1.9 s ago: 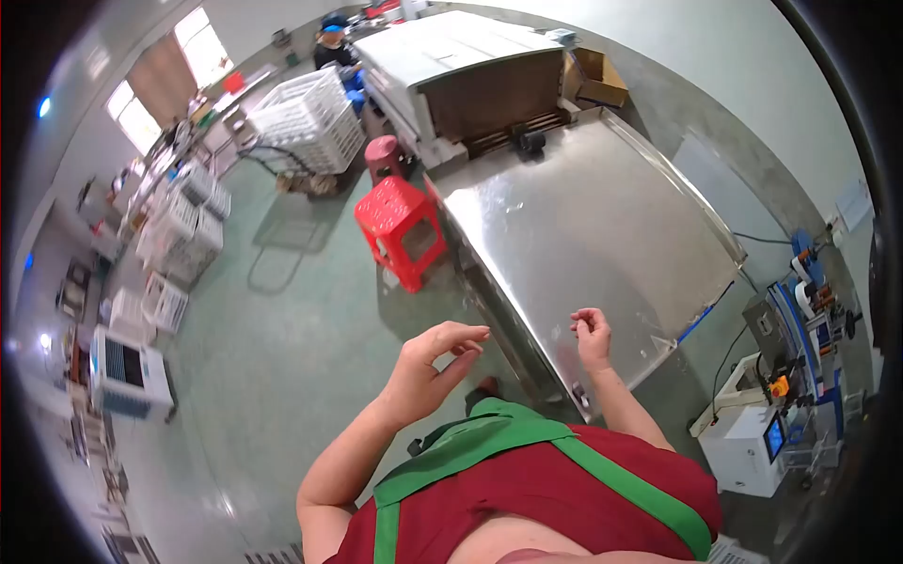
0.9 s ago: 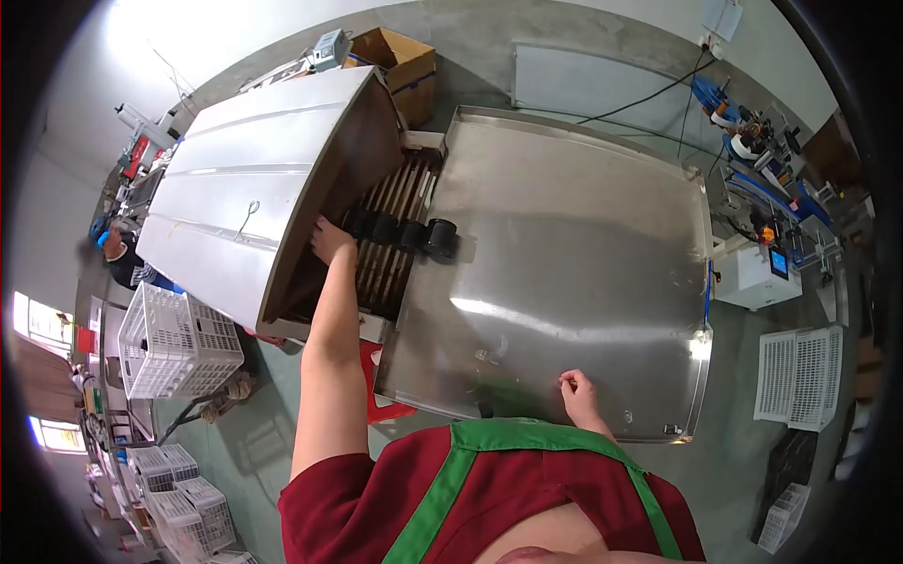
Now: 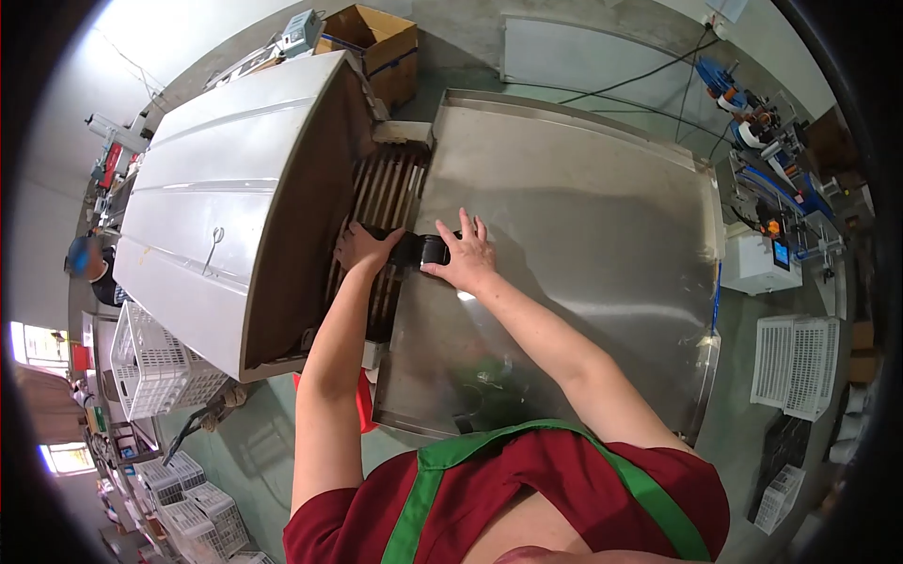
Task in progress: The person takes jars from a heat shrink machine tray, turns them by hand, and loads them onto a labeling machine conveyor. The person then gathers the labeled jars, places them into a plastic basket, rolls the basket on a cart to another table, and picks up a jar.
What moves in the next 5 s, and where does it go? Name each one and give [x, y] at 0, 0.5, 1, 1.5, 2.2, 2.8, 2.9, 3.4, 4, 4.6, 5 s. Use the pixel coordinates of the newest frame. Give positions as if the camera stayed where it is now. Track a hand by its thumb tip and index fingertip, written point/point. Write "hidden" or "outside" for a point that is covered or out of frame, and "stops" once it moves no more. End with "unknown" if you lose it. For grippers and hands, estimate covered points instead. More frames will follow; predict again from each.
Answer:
black lidded jar: [435, 251] [575, 299] [644, 349] [651, 363] [702, 417] [777, 376] [784, 365] [783, 303] [772, 254] [769, 247] [768, 247]
black lidded jar: [409, 250] [551, 296] [629, 345] [629, 353] stops
black lidded jar: [385, 244] [521, 292] [604, 338] [613, 345] [600, 342] stops
black lidded jar: [364, 238] [491, 279] [580, 319] [590, 330] [578, 326] stops
left hand: [400, 232]/[353, 223] [525, 285]/[480, 259] [613, 363]/[600, 318] [627, 382]/[644, 347] [702, 412]/[725, 403] [775, 358]/[787, 353] [781, 348]/[791, 344] [776, 290]/[788, 289] [763, 248]/[776, 241] [758, 240]/[775, 236] [755, 243]/[778, 240]
right hand: [429, 270]/[442, 224] [554, 317]/[566, 277] [629, 368]/[646, 335] [648, 382]/[669, 353] [730, 445]/[741, 401] [792, 397]/[795, 365] [799, 387]/[802, 354] [802, 322]/[794, 287] [791, 264]/[793, 251] [789, 252]/[791, 243] [788, 236]/[782, 230]

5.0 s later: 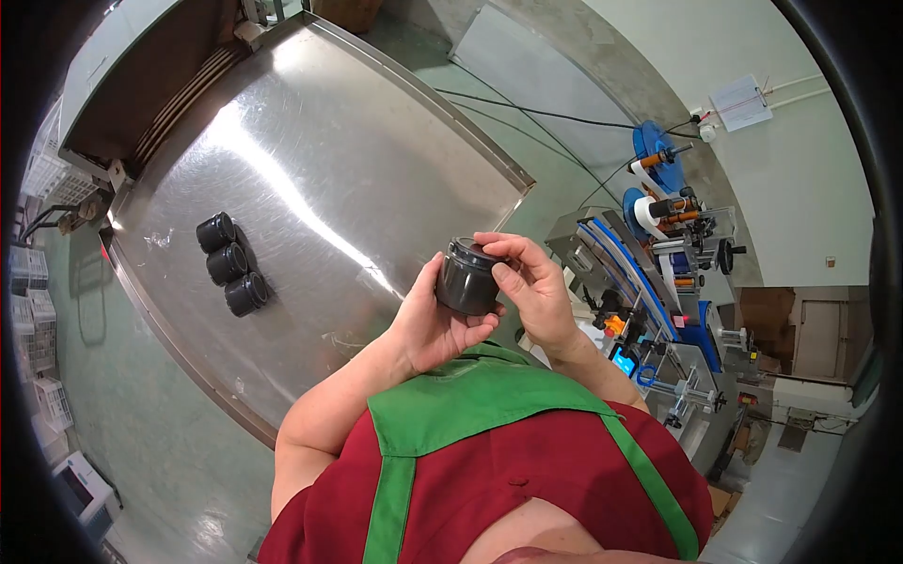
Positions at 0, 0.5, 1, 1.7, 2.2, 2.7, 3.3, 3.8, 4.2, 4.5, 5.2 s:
black lidded jar: [468, 278] [479, 265] [491, 260] [485, 275] [471, 279] [463, 270] [499, 280] [638, 233] hidden hidden hidden
black lidded jar: [247, 293] [247, 293] [247, 293] [247, 293] [247, 293] [247, 293] [247, 293] [247, 293] [247, 293] [244, 295] [443, 289]
left hand: [438, 254]/[496, 277] [439, 250]/[490, 255] [454, 267]/[477, 230] [508, 315]/[456, 269] [494, 303]/[443, 254] [486, 294]/[433, 245] [513, 310]/[483, 248] [393, 267]/[375, 247] [279, 310]/[254, 304] [256, 294]/[211, 304] [407, 260]/[450, 267]
right hand: [498, 269]/[489, 251] [514, 271]/[501, 243] [516, 282]/[515, 229] [526, 254]/[505, 198] [501, 252]/[480, 210] [495, 249]/[474, 210] [514, 296]/[513, 239] [638, 225]/[653, 230] [611, 234]/[629, 242] [629, 226]/[651, 233] [451, 343]/[446, 246]

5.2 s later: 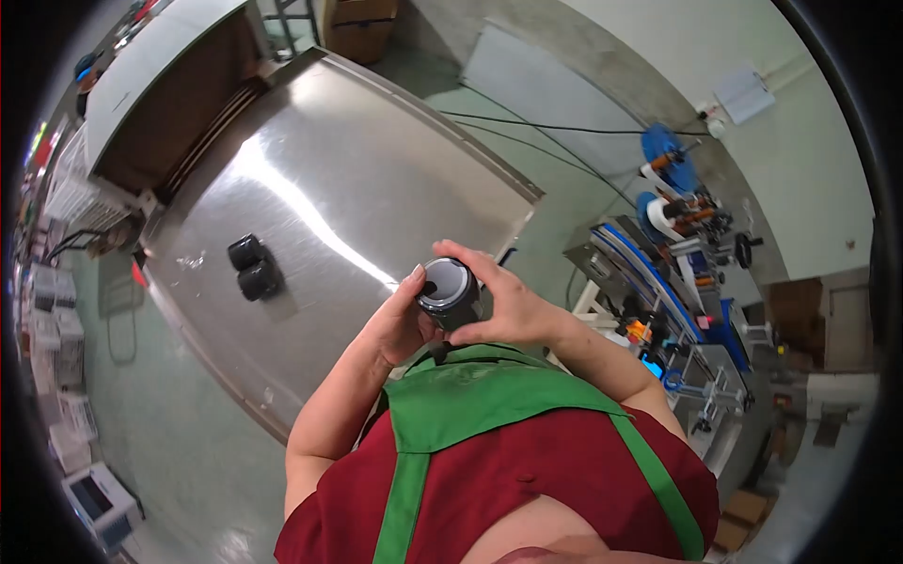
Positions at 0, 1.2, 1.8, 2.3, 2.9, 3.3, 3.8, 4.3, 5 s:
black lidded jar: [450, 292] [480, 292] [513, 271] [664, 230] hidden hidden hidden hidden hidden
black lidded jar: [258, 279] [258, 279] [258, 279] [258, 279] [258, 279] [262, 281] [459, 280] [502, 298] [500, 310]
left hand: [414, 266]/[457, 272] [454, 259]/[492, 266] [489, 242]/[517, 257] [445, 242]/[445, 242] [274, 305]/[246, 309] [275, 274]/[257, 285] [422, 254]/[472, 264] [470, 263]/[516, 278] [469, 270]/[507, 282]
right hand: [456, 338]/[447, 250] [473, 320]/[493, 253] [508, 290]/[535, 245] [662, 220]/[669, 227] [635, 236]/[651, 248] [600, 235]/[612, 217] [455, 318]/[450, 239] [518, 334]/[513, 242] [517, 326]/[497, 265]

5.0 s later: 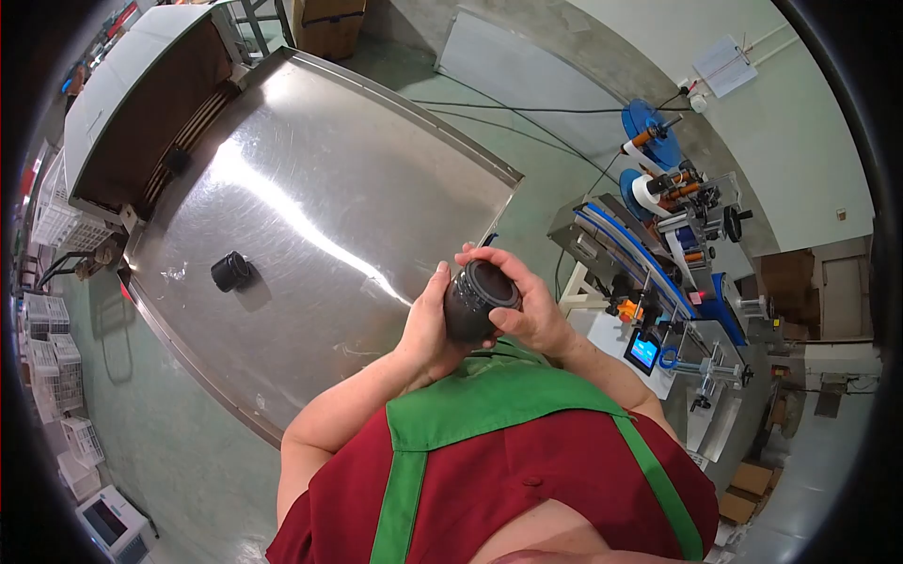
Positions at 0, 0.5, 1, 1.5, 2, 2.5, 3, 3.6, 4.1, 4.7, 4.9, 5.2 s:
black lidded jar: [478, 300] [472, 292] [627, 204] hidden hidden hidden hidden hidden hidden hidden hidden hidden
black lidded jar: [231, 272] [231, 272] [231, 272] [231, 272] [237, 268] [388, 266] [497, 267] [505, 275] [492, 279] [487, 292] [481, 292] [479, 294]
left hand: [444, 260]/[485, 270] [440, 243]/[500, 259] [355, 256]/[388, 260] [248, 307]/[237, 307] [231, 281]/[221, 249] [411, 299]/[384, 231] [495, 307]/[464, 209] [462, 247]/[515, 253] [456, 254]/[507, 267] [455, 247]/[502, 258] [455, 247]/[490, 254] [442, 250]/[491, 262]
right hand: [495, 317]/[472, 254] [477, 343]/[490, 236] [632, 200]/[641, 201] [625, 213]/[640, 220] [629, 212]/[647, 208] [460, 309]/[463, 226] [492, 310]/[498, 227] [549, 306]/[515, 214] [543, 293]/[508, 211] [482, 338]/[485, 251] [465, 330]/[484, 252] [461, 328]/[482, 251]

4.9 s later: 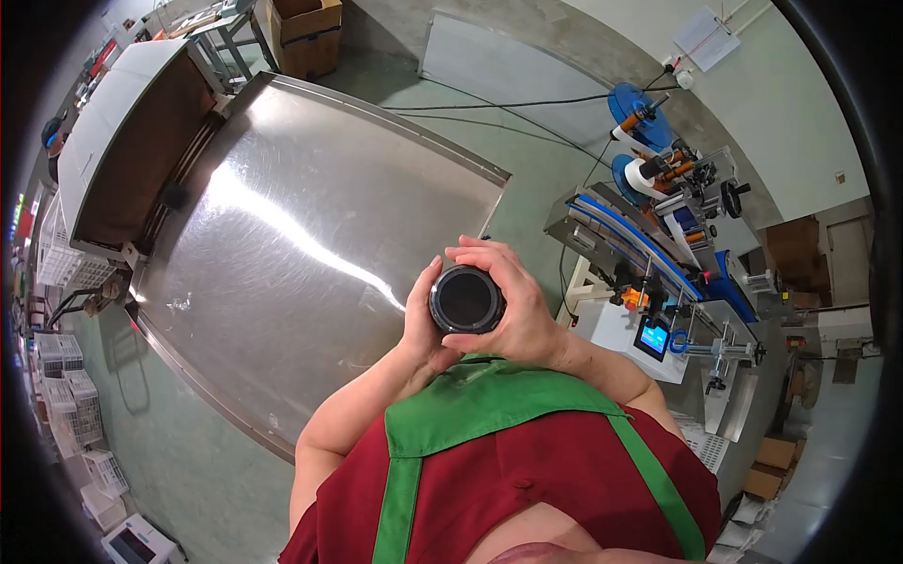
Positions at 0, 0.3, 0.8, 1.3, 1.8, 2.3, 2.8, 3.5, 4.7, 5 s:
black lidded jar: [466, 300] [463, 302] [548, 251] [622, 203] hidden hidden hidden hidden hidden hidden
black lidded jar: hidden hidden hidden hidden [172, 196] [172, 196] [168, 194] [286, 255] [327, 295] [365, 309]
black lidded jar: [174, 197] [174, 197] [174, 197] [174, 197] [174, 197] [174, 197] [184, 198] [302, 247] [371, 241] [371, 241]
left hand: [436, 258]/[473, 261] [424, 262]/[475, 268] [478, 231]/[498, 251] [351, 296]/[373, 291] [270, 353]/[272, 347] [284, 347]/[249, 348] [286, 344]/[253, 347] [286, 308]/[252, 308] [346, 304]/[296, 281] [380, 345]/[311, 274]
right hand: [451, 340]/[460, 262] [446, 339]/[458, 262] [550, 261]/[554, 230] [620, 193]/[622, 200] [612, 180]/[635, 177] [212, 201]/[218, 158] [163, 206]/[159, 180] [301, 265]/[269, 250] [355, 296]/[338, 231] [367, 353]/[333, 284]

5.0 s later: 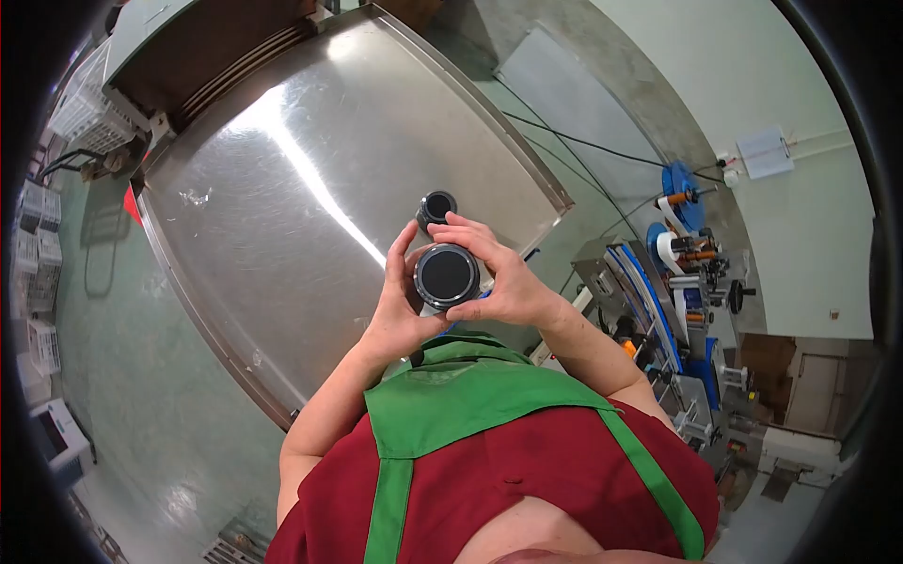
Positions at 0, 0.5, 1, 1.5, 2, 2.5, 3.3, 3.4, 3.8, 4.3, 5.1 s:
black lidded jar: [446, 276] [493, 297] [525, 315] [532, 308] [526, 279] [545, 286] [658, 263] [656, 263] hidden hidden hidden
black lidded jar: [437, 210] [437, 210] [437, 210] [437, 210] [437, 210] [437, 210] [437, 210] [437, 210] [437, 210] [459, 229] [536, 279]
left hand: [462, 317]/[410, 220] [512, 334]/[460, 233] [528, 325]/[508, 240] [512, 309]/[531, 242] [541, 310]/[515, 228] [547, 301]/[548, 261] [398, 253]/[366, 225] [395, 254]/[360, 225] [449, 239]/[411, 188] [475, 251]/[451, 210] [538, 301]/[523, 242]
right hand: [451, 321]/[440, 239] [481, 339]/[502, 261] [626, 292]/[551, 226] [646, 284]/[579, 230] [610, 262]/[549, 227] [551, 344]/[586, 220] [657, 254]/[663, 266] [653, 249]/[659, 257] [651, 260]/[671, 276] [541, 273]/[562, 228] [515, 308]/[543, 238]

